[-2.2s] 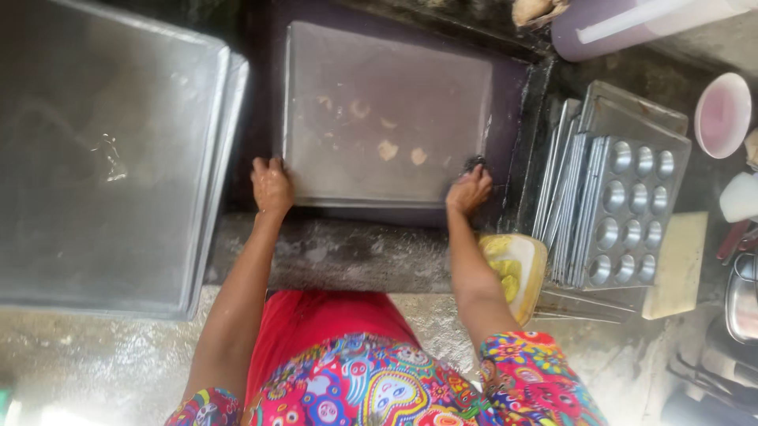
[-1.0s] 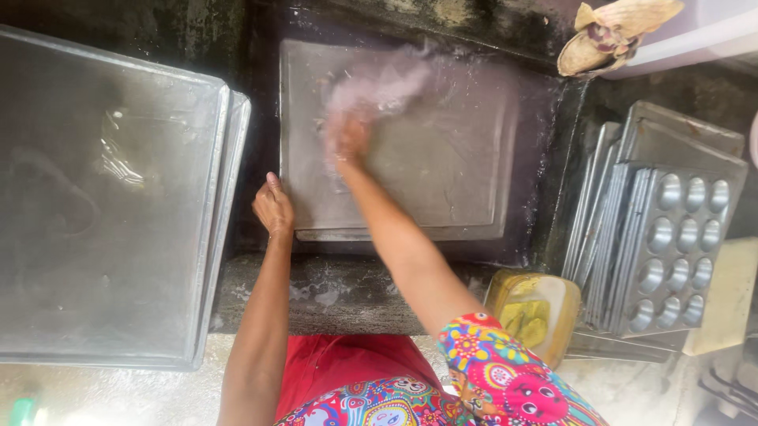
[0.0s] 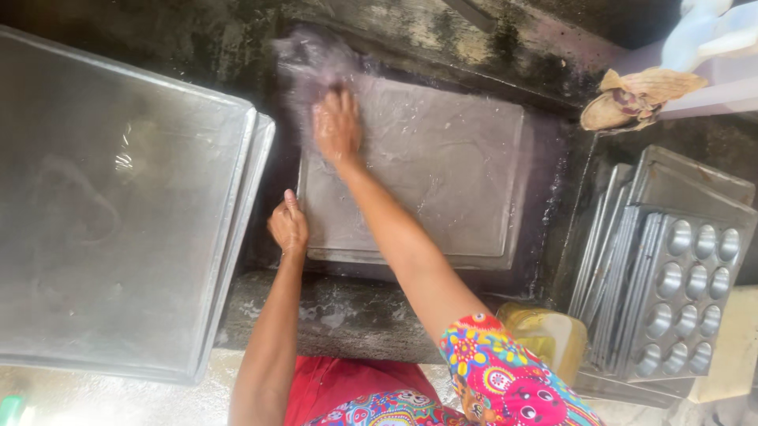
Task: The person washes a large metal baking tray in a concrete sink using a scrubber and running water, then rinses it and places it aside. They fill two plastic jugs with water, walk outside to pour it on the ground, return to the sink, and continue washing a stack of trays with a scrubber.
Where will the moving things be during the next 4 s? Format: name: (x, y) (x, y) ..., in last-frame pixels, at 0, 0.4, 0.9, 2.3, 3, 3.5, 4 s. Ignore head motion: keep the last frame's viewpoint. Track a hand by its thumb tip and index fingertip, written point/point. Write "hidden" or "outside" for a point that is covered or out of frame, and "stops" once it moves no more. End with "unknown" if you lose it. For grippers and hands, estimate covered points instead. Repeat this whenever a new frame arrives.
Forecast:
large metal baking tray: (412, 168) (405, 170) (409, 164) (342, 193) (74, 280) (74, 253) (45, 262)
steel wool scrubber: (335, 95) (362, 92) (436, 210) (431, 264) (263, 164) (159, 198) (393, 185)
left hand: (288, 190)/(296, 211) (289, 190)/(299, 207) (284, 190)/(295, 203) (252, 271)/(244, 271) (151, 368)/(117, 367) (148, 322)/(117, 307) (302, 254)/(303, 216)
right hand: (320, 115)/(325, 106) (350, 103)/(348, 80) (435, 218)/(437, 202) (448, 246)/(432, 249) (245, 186)/(253, 160) (191, 226)/(171, 203) (396, 196)/(405, 172)

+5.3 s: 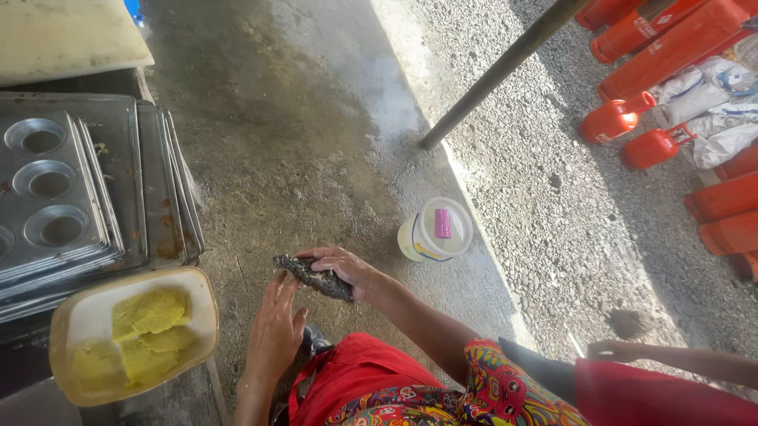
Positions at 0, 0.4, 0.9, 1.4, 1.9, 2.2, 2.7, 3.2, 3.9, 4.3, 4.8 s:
steel wool scrubber: (315, 277) (303, 232) (350, 178) (344, 137) (357, 97) (343, 75) (274, 168) (202, 239) (61, 328) outside hidden
left hand: (303, 310)/(294, 275) (306, 251)/(280, 219) (344, 181)/(325, 146) (336, 134)/(329, 102) (365, 106)/(345, 76) (360, 96)/(333, 69) (284, 183)/(254, 161) (234, 239)/(194, 222) (121, 334)/(24, 345) outside outside/(10, 371)
right hand: (314, 267)/(296, 259) (303, 224)/(287, 217) (348, 164)/(338, 158) (342, 129)/(334, 123) (354, 92)/(351, 89) (344, 71)/(346, 66) (310, 120)/(300, 105) (261, 193)/(250, 182) outside (123, 294)/(111, 293) (63, 333)/(57, 335)

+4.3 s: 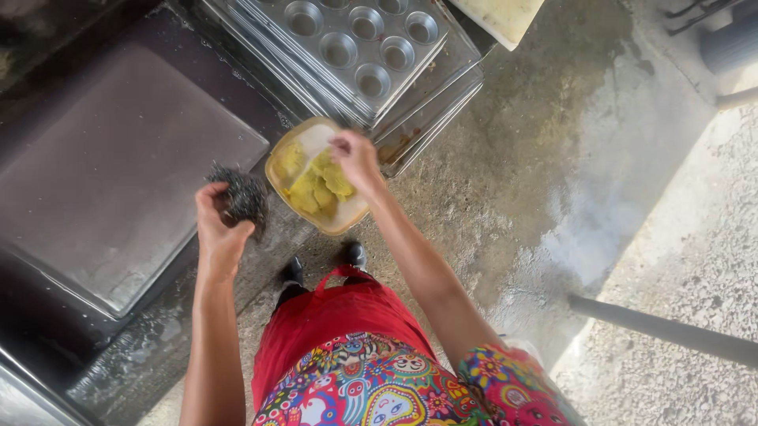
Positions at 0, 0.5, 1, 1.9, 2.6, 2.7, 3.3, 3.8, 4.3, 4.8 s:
left hand: (250, 226)/(226, 187) (237, 125)/(259, 118) (42, 114)/(20, 121) outside outside outside/(10, 93) outside (638, 122)/(651, 110) outside outside
right hand: (336, 150)/(333, 142) (287, 128)/(283, 126) (82, 115)/(60, 95) outside outside/(8, 62) outside (88, 16)/outside (657, 155)/(660, 150) outside outside

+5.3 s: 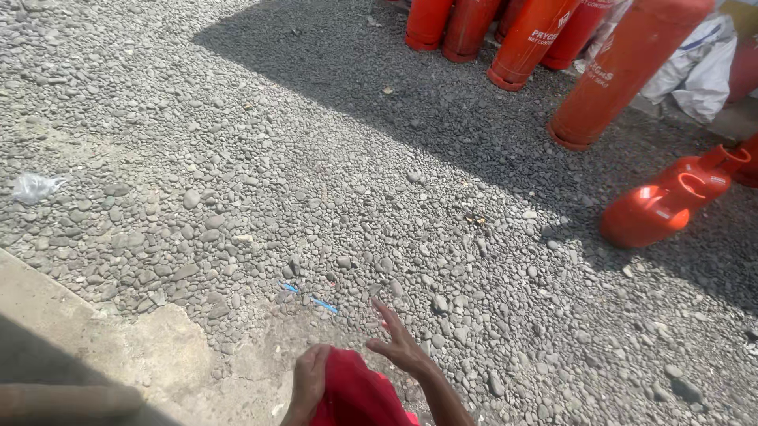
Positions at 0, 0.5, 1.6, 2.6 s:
left hand: (328, 339)/(330, 350) (312, 62)/(314, 53) outside outside
right hand: (361, 343)/(367, 300) (319, 65)/(322, 63) outside outside

